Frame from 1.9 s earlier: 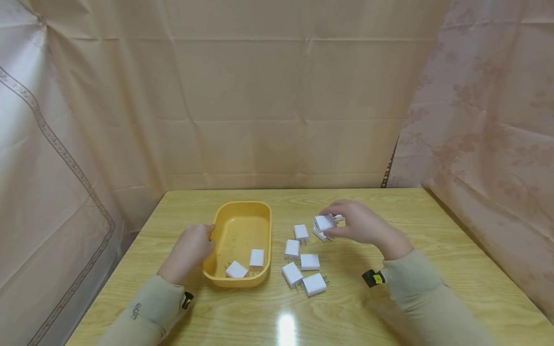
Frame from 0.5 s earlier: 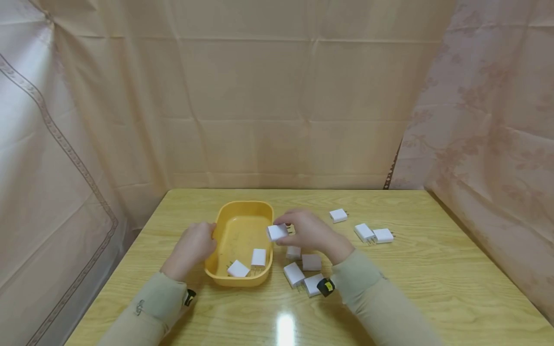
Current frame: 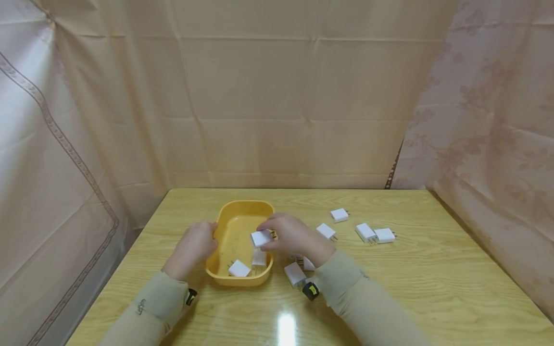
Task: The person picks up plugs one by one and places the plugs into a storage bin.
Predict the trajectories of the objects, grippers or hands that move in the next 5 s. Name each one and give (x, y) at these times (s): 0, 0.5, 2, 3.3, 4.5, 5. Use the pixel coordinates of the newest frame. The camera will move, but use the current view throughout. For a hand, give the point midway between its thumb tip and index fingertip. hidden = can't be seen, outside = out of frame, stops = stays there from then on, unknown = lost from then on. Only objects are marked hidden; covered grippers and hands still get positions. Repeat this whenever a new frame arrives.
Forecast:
white charger plug: (261, 237) (246, 241) (237, 241) (234, 237) stops
right hand: (260, 240) (245, 242) (244, 246) (278, 232) (324, 231) (327, 231)

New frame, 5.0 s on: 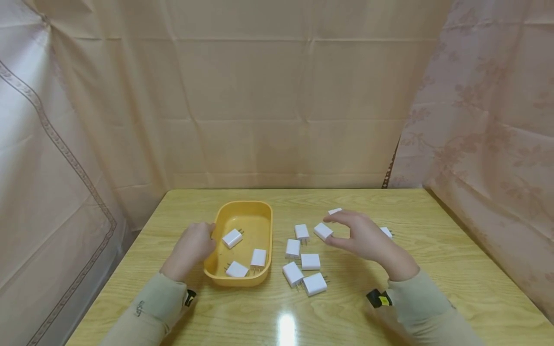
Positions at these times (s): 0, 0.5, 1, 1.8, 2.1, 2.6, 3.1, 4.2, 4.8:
white charger plug: (314, 284) (314, 284) (314, 284) (314, 284) (314, 284) (314, 284) (314, 283) (318, 275) (312, 265)
right hand: (325, 231) (324, 241) (321, 253) (315, 275) (316, 281) (315, 284) (316, 284) (319, 276) (313, 265)

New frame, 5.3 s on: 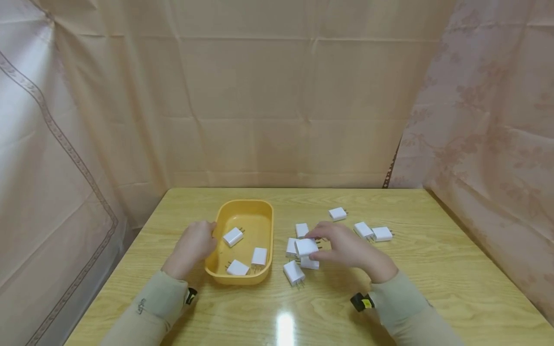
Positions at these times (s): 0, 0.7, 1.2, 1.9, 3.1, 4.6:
white charger plug: (306, 247) (290, 225) (284, 221) (270, 220) (254, 231) (256, 237)
right hand: (307, 247) (291, 228) (285, 223) (273, 222) (257, 232) (265, 225)

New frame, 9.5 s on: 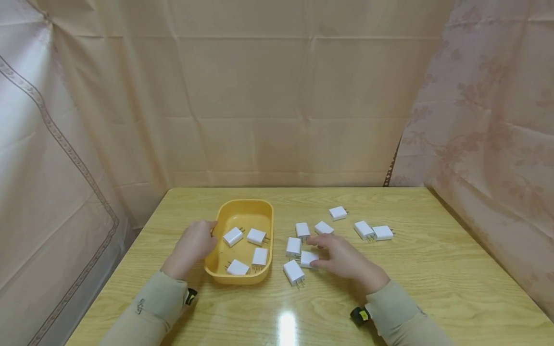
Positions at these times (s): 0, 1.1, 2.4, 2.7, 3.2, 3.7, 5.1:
white charger plug: (309, 259) (310, 259) (315, 252) (317, 249) (317, 248) (309, 244) (264, 236)
right hand: (309, 252) (310, 261) (317, 252) (320, 249) (318, 248) (311, 243) (265, 238)

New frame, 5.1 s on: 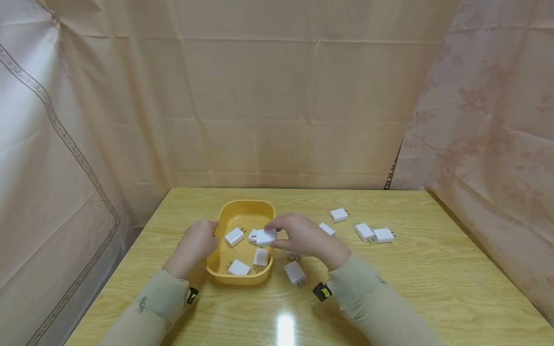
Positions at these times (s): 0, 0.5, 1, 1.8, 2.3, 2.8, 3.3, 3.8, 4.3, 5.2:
white charger plug: (266, 236) (249, 242) (243, 247) (236, 257) (242, 262) stops
right hand: (267, 238) (252, 243) (245, 248) (239, 258) (238, 258) (237, 258) (239, 255) (254, 247) (271, 241) (296, 239)

